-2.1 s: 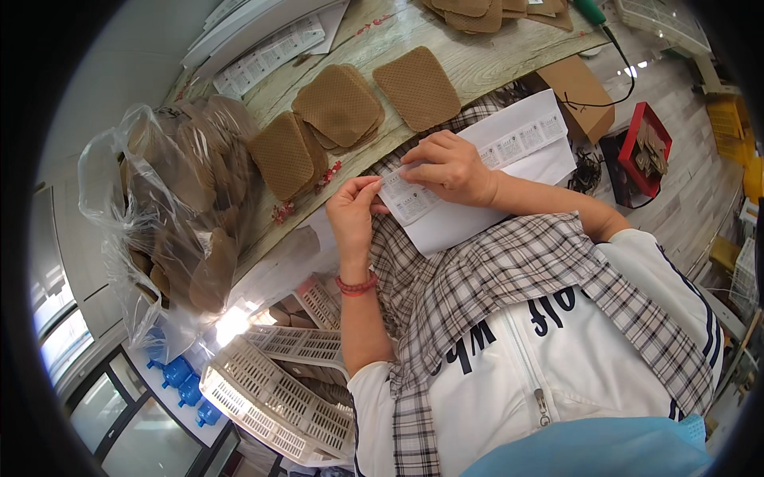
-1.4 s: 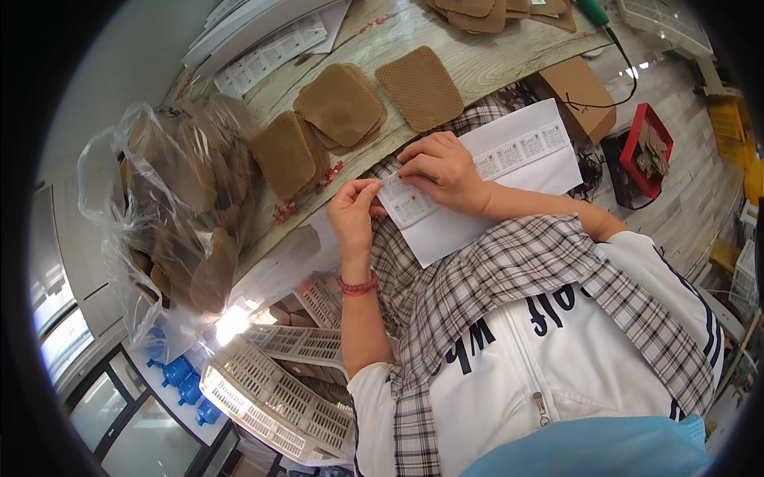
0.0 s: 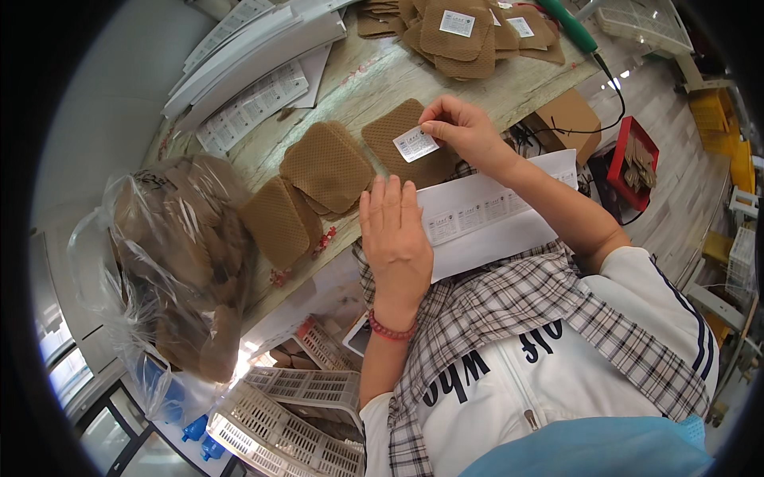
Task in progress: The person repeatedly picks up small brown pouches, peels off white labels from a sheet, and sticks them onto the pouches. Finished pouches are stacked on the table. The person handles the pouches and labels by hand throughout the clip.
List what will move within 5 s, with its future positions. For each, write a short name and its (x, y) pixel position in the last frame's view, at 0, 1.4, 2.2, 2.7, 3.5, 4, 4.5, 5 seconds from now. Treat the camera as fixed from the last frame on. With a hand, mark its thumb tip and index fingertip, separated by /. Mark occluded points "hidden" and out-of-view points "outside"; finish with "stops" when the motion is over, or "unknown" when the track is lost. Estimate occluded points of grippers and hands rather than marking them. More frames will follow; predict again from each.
left hand: (415, 210)/(410, 196) (400, 221)/(389, 211) (426, 207)/(417, 181) (427, 207)/(417, 182) (460, 215)/(423, 163) (463, 214)/(419, 167) (460, 213)/(417, 168) (444, 198)/(409, 158)
right hand: (424, 126)/(423, 125) (418, 132)/(420, 130) (419, 138)/(422, 134) (421, 139)/(424, 135) (421, 141)/(426, 136) (420, 143)/(426, 136) (420, 144)/(410, 106) (406, 116)/(402, 104)

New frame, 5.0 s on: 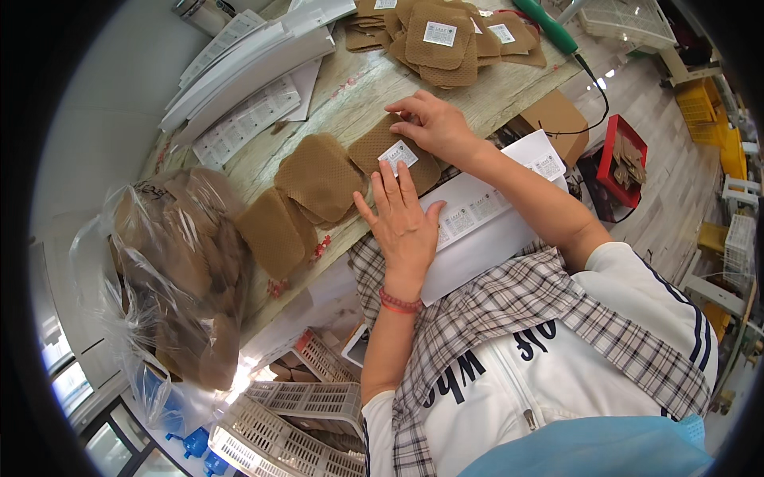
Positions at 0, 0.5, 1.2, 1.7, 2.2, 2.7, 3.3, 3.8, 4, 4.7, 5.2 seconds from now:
brown mesh pouch: (396, 156) (386, 156) stops
small white label: (399, 156) (384, 151) (378, 152) (376, 153) (378, 152) (383, 156) (381, 138) (383, 151) stops
left hand: (437, 202)/(400, 164) (385, 213)/(374, 195) (380, 171)/(360, 145) (377, 172)/(358, 145) (381, 171)/(363, 138) (384, 174)/(369, 140) (375, 174)/(365, 155) (385, 188)/(377, 172) (384, 188)/(377, 173) (385, 189)/(380, 163) (384, 189)/(384, 161)
right hand: (396, 124)/(393, 112) (381, 121)/(384, 119) (381, 137)/(383, 133) (390, 141)/(393, 140) (380, 136)/(383, 132) (390, 139)/(390, 141) (386, 120)/(390, 120) (384, 133)/(391, 129) (383, 134)/(390, 130) (384, 137)/(389, 133) (391, 130)/(384, 113)

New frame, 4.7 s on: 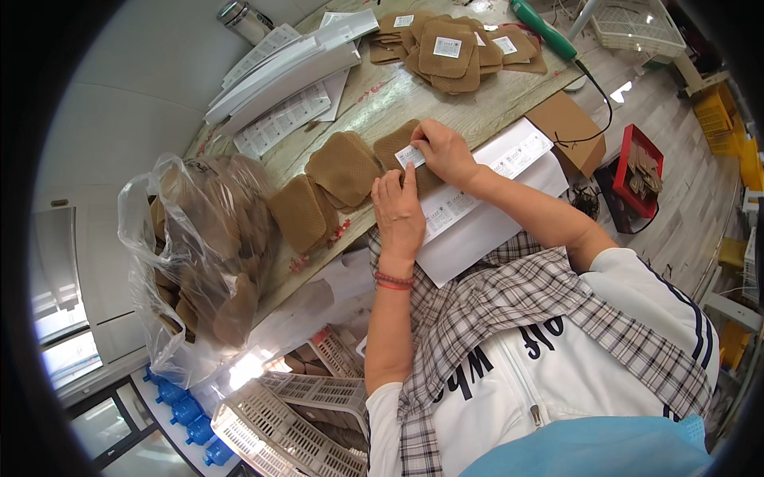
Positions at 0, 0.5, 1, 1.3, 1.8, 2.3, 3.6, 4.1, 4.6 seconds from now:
white label sheet: (486, 204) (486, 204) (486, 204) (486, 204) (486, 204) (486, 204) (467, 257) (463, 260) (445, 252)
brown mesh pouch: (411, 156) (411, 156) (409, 154) (407, 155) (406, 154) (467, 63) stops
small white label: (411, 156) (410, 155) (408, 153) (405, 153) (407, 152) (467, 55) stops
left hand: (413, 190)/(410, 165) (412, 190)/(413, 163) (410, 188)/(409, 159) (381, 185)/(363, 161) (353, 152)/(356, 142) (414, 193)/(400, 171) (386, 248)/(368, 225) (372, 260)/(368, 254) (419, 220)/(419, 212)
right hand: (414, 142)/(419, 138) (421, 135)/(416, 119) (413, 128)/(415, 122) (412, 127)/(415, 123) (410, 121)/(414, 115) (453, 111)/(453, 94) (450, 190)/(439, 172) (451, 208)/(450, 188) (444, 204)/(444, 191)

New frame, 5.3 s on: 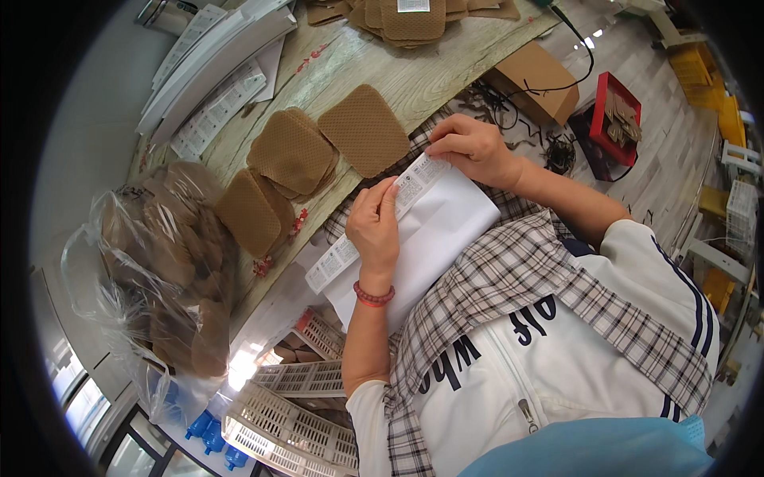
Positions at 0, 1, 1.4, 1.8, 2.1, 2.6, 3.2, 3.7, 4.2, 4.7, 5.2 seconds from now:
white label sheet: (412, 236) (409, 238) (409, 238) (410, 242) (411, 241) (412, 240) (412, 241) (409, 244) (391, 243) stops
small white label: (426, 169) (426, 169) (426, 169) (426, 169) (426, 169) (428, 180) (429, 179) (436, 192) (371, 123) (374, 134) (375, 133)
left hand: (392, 187)/(391, 180) (398, 179)/(398, 179) (401, 180)/(400, 180) (405, 182)/(404, 182) (403, 183)/(402, 182) (402, 184)/(403, 183) (403, 183)/(403, 184) (408, 182)/(408, 187) (413, 181)/(407, 182) (419, 182)/(415, 184) (417, 183)/(414, 187)
right hand: (436, 155)/(430, 148) (440, 160)/(432, 154) (440, 162)/(429, 152) (446, 163)/(433, 159) (449, 169)/(436, 165) (447, 170)/(439, 163) (440, 164)/(443, 159) (461, 188)/(465, 188) (392, 104)/(394, 103) (393, 110)/(397, 106) (393, 113)/(397, 107)

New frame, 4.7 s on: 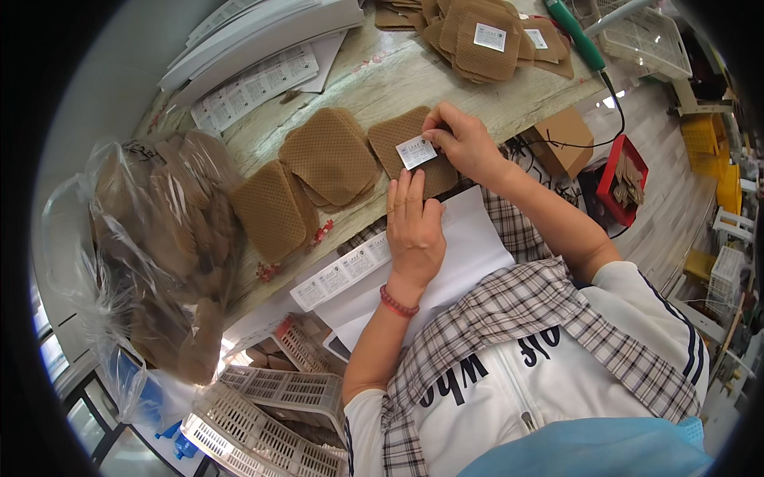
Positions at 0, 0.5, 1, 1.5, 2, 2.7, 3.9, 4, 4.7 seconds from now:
white label sheet: (408, 260) (409, 259) (408, 259) (406, 252) (400, 246) (405, 249) (406, 259) (408, 257) (411, 251)
brown mesh pouch: (412, 153) (412, 153) (412, 153) (414, 151) (407, 145) (499, 44) stops
small white label: (415, 151) (415, 150) (415, 152) (417, 150) (412, 145) (501, 42) stops
small white label: hidden hidden hidden hidden hidden hidden (437, 207) (436, 206) (443, 145)
left hand: (439, 205)/(434, 207) (437, 206)/(433, 209) (430, 207)/(430, 211) (427, 200)/(424, 204) (418, 192)/(411, 198) (419, 179)/(415, 182) (421, 195)/(419, 200) (418, 198)/(415, 202) (412, 210)/(412, 210)
right hand: (427, 132)/(431, 129) (427, 136)/(433, 130) (426, 140)/(427, 128) (427, 120)/(425, 104) (415, 113)/(419, 106) (427, 165)/(422, 155) (441, 192)/(444, 189) (443, 192)/(447, 189) (461, 135)/(458, 140)

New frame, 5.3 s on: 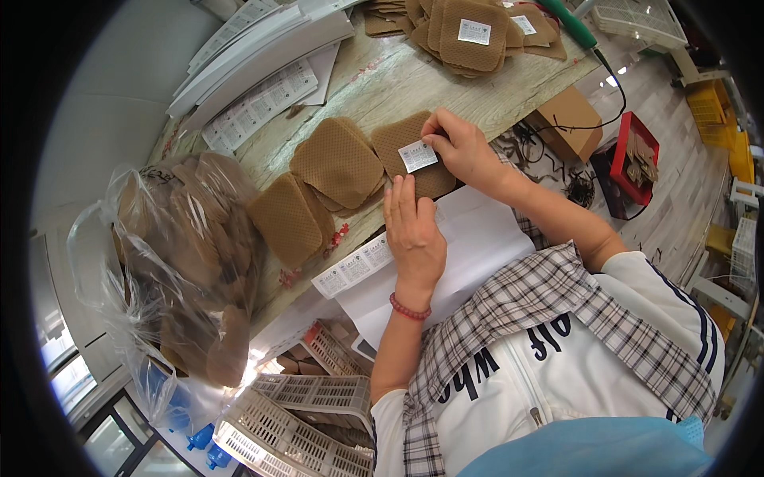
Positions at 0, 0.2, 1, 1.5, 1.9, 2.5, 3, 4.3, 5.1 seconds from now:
white label sheet: (427, 253) (428, 253) (430, 255) (428, 255) (427, 248) (421, 237) (421, 235) (422, 237) (430, 259)
brown mesh pouch: (413, 155) (413, 155) (413, 155) (413, 155) (415, 154) (409, 149) (410, 145) (434, 39) (450, 33)
small white label: (418, 155) (419, 156) (421, 157) (415, 157) (413, 153) (400, 145) (403, 144) (433, 40) (452, 28)
left hand: (429, 206)/(427, 205) (429, 208)/(428, 208) (433, 208)/(433, 212) (430, 207)/(431, 210) (427, 203)/(428, 206) (422, 190)/(421, 189) (428, 187)/(427, 185) (428, 189)/(426, 191) (411, 203)/(411, 204)
right hand: (425, 137)/(430, 132) (428, 137)/(431, 133) (429, 140)/(433, 134) (426, 142)/(423, 128) (428, 127)/(428, 119) (415, 133)/(419, 132) (418, 135)/(419, 132) (434, 38)/(441, 27) (453, 196)/(441, 191)

